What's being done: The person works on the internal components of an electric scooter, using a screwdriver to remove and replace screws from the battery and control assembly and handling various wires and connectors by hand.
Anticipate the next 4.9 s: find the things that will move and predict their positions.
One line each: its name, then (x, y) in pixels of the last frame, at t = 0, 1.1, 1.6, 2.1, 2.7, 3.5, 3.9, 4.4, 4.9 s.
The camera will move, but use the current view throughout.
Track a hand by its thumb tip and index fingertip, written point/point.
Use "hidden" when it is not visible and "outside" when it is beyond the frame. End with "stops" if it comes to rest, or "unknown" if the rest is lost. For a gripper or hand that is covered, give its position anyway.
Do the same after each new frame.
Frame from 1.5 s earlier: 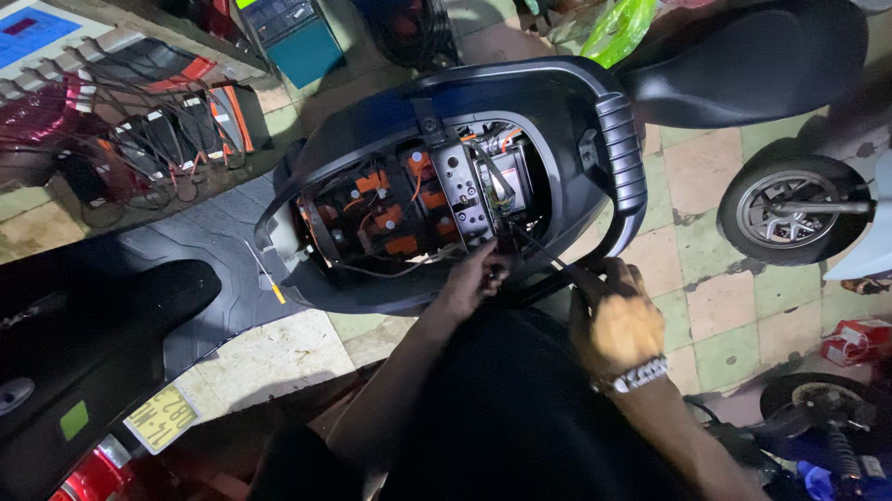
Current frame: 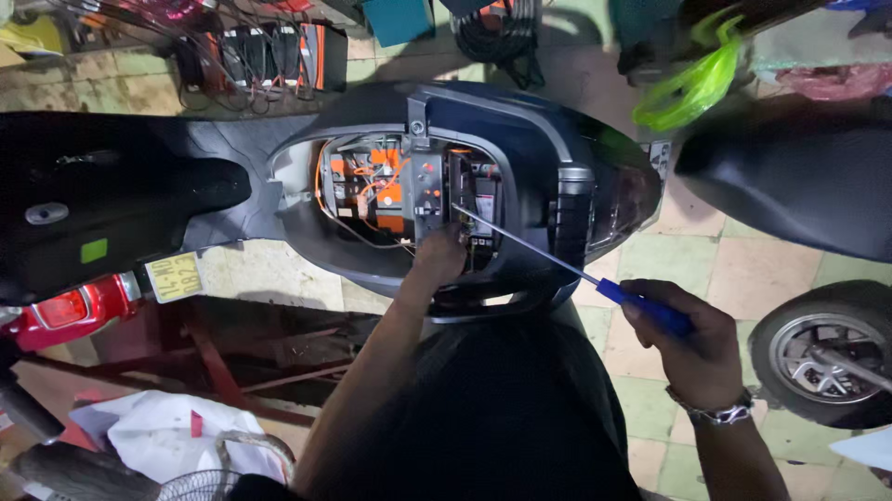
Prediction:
long blue-handled screwdriver: (585, 277) (585, 248) (558, 294) (577, 275) (588, 267) (597, 258) (592, 254) (582, 267) (573, 289)
left hand: (460, 244)/(457, 240) (439, 275)/(443, 259) (520, 361)/(531, 326) (500, 249)/(496, 248) (486, 246)/(484, 246) (479, 253)/(481, 256) (485, 257)/(475, 234) (490, 246)/(483, 245) (473, 241)/(475, 238)
right hand: (630, 309)/(631, 285) (633, 279)/(633, 256) (542, 308)/(510, 314) (538, 305)/(531, 323) (564, 284)/(541, 302) (568, 276)/(543, 288) (563, 272)/(539, 286) (551, 282)/(532, 292) (542, 310)/(518, 293)

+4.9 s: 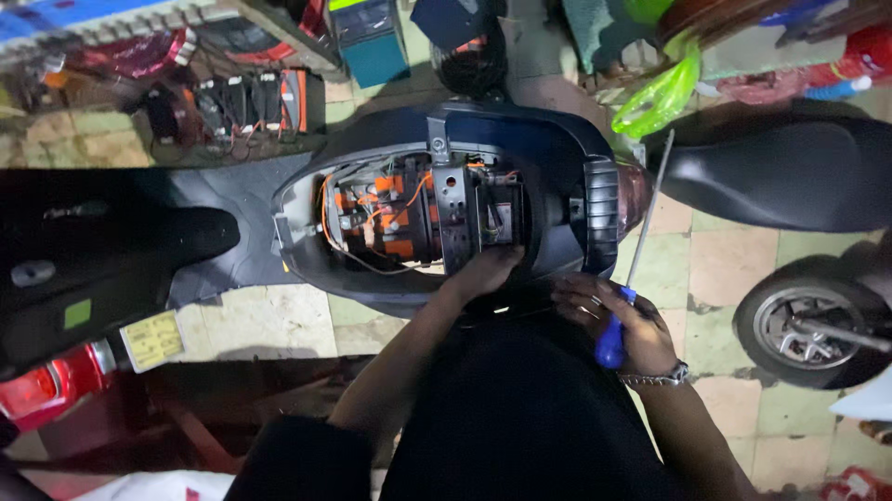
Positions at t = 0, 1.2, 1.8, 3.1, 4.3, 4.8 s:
long blue-handled screwdriver: (634, 267) (571, 319) (569, 326) (571, 314) (549, 294) (546, 287)
left hand: (524, 239)/(517, 240) (483, 262)/(497, 255) (481, 231)/(486, 242) (516, 236)/(512, 241) (536, 268)/(528, 269) (536, 274)/(529, 273)
right hand: (609, 289)/(578, 280) (584, 357)/(589, 341) (586, 367)/(587, 340) (573, 340)/(589, 332) (555, 319)/(565, 307) (550, 318)/(559, 305)

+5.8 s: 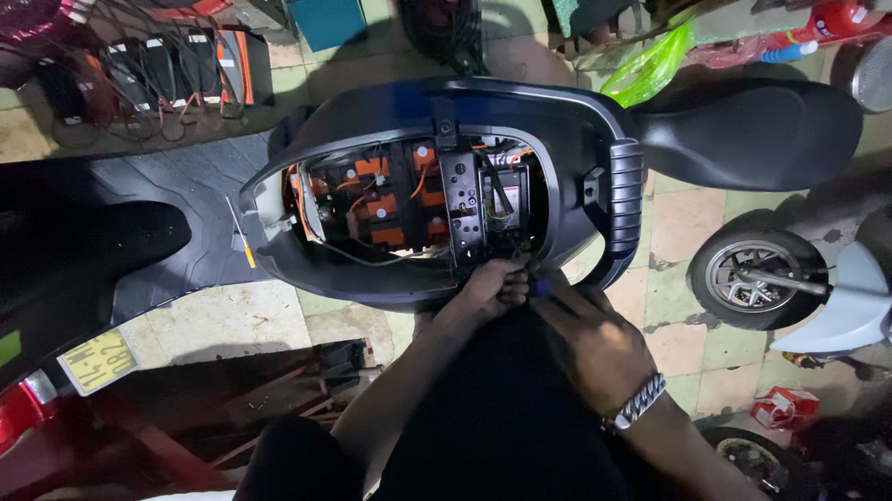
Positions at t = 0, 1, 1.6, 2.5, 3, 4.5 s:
long blue-handled screwdriver: (539, 284) (545, 286) (544, 294) (577, 325) (572, 327) (540, 297)
left hand: (523, 260)/(522, 270) (527, 254)/(517, 265) (526, 248)/(516, 261) (485, 243)/(492, 239) (480, 242)/(486, 241) (508, 257)/(511, 267)
right hand: (568, 345)/(541, 303) (543, 331)/(582, 281) (537, 326)/(544, 280) (595, 356)/(601, 328) (598, 361)/(601, 335) (553, 337)/(559, 319)

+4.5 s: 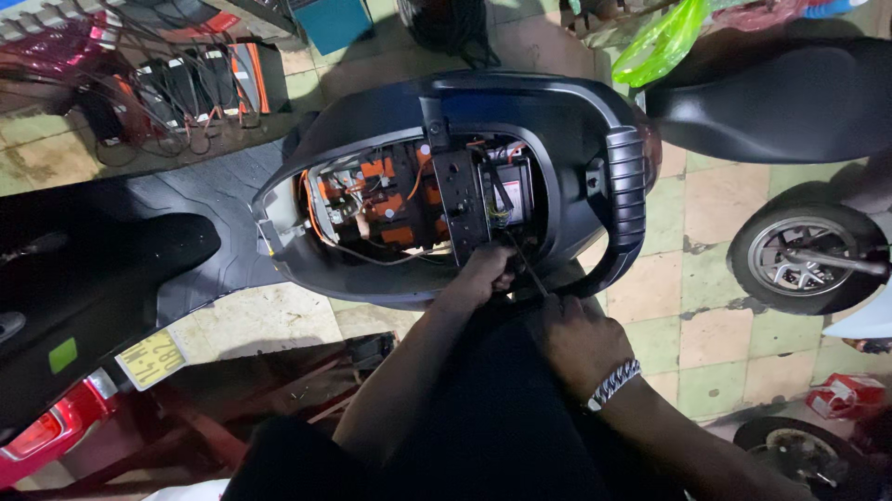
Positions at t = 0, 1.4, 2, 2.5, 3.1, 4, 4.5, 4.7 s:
long blue-handled screwdriver: (542, 289) (529, 284) (540, 289) (424, 267) (225, 397) (244, 339) (233, 364) (281, 335)
left hand: (514, 249)/(517, 259) (515, 252)/(528, 249) (524, 248)/(536, 253) (443, 307)/(439, 292) (242, 429)/(228, 419) (48, 496)/(52, 493) (217, 372)/(236, 363) (279, 344)/(289, 345)
right hand: (555, 330)/(562, 312) (522, 314)/(534, 272) (529, 322)/(545, 280) (447, 421)/(430, 348) outside (242, 354)/(259, 368) (268, 380)/(258, 366) (289, 378)/(283, 358)

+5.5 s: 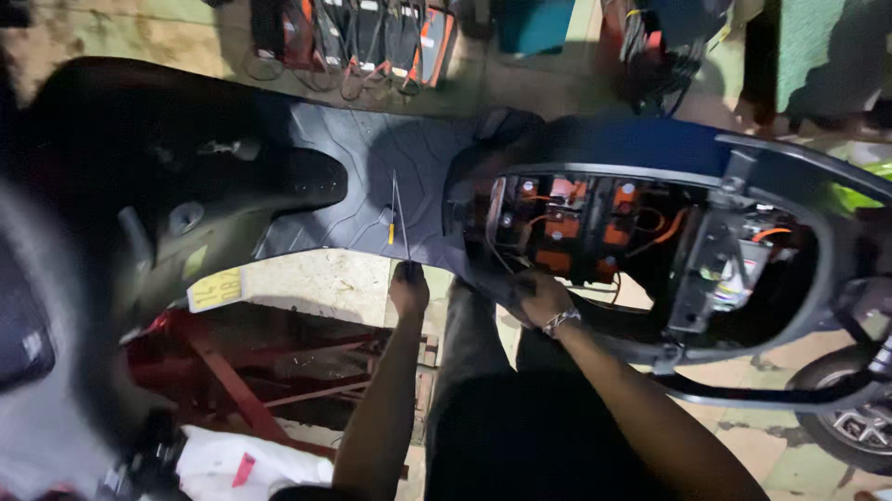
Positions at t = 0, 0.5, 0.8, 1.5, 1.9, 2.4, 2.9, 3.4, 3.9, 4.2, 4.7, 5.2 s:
long blue-handled screwdriver: (404, 237) (427, 198) (392, 210) stops
orange battery wire: (663, 237) (663, 237) (663, 237) (633, 321) (644, 340) (625, 309) (578, 249) (569, 250) (581, 220) (580, 263) (572, 269) (563, 270)
grey cable with connector: (499, 255) (500, 248) (504, 237) (568, 325) (579, 330) (537, 208) (552, 247) (524, 216) (551, 231) (553, 220) (559, 222) (549, 224)
left hand: (418, 264)/(419, 270) (440, 212)/(434, 214) (433, 214)/(430, 206) (625, 349)/(616, 332) (618, 246)/(625, 253) (553, 201)/(535, 213) (575, 251)/(560, 253) (534, 225)/(536, 235) (572, 236)/(569, 238) (578, 222)/(578, 222) (580, 226)/(582, 229) (563, 226)/(564, 227)
right hand: (510, 293)/(513, 282) (500, 267)/(507, 261) (507, 262)/(519, 249) (616, 219)/(581, 227) (685, 255)/(674, 278) (680, 247)/(666, 256) (601, 211)/(598, 195) (608, 209)/(601, 200) (604, 215)/(593, 210) (612, 224)/(604, 218) (587, 235)/(579, 239) (577, 228)/(577, 222)

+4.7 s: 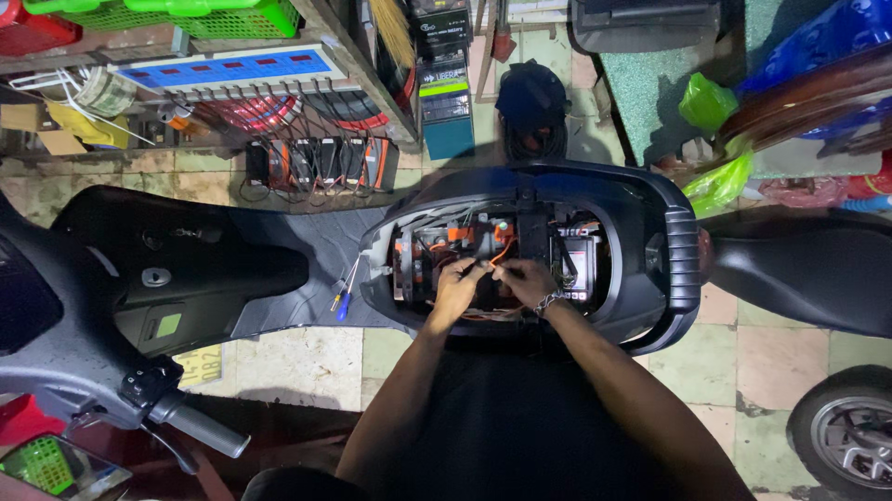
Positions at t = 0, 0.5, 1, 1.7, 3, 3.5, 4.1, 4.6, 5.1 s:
orange battery wire: (502, 306) (501, 309) (531, 311) (541, 298) (546, 291) stops
grey cable with connector: (477, 267) (480, 273) (507, 281) (506, 275) (508, 276) (509, 273) (508, 274) (509, 274) hidden
left hand: (484, 264)/(490, 268) (485, 270)/(488, 271) (512, 289)/(505, 283) (512, 274)/(506, 269) (512, 276)/(511, 271) (514, 275)/(510, 268) (514, 277)/(510, 270) (514, 274)/(507, 266) (370, 354)/(380, 337)
right hand: (498, 273)/(496, 278) (494, 269)/(498, 266) (521, 275)/(519, 273) (521, 267)/(522, 262) (524, 266)/(521, 267) (522, 263)/(520, 266) (522, 264)/(520, 264) stops

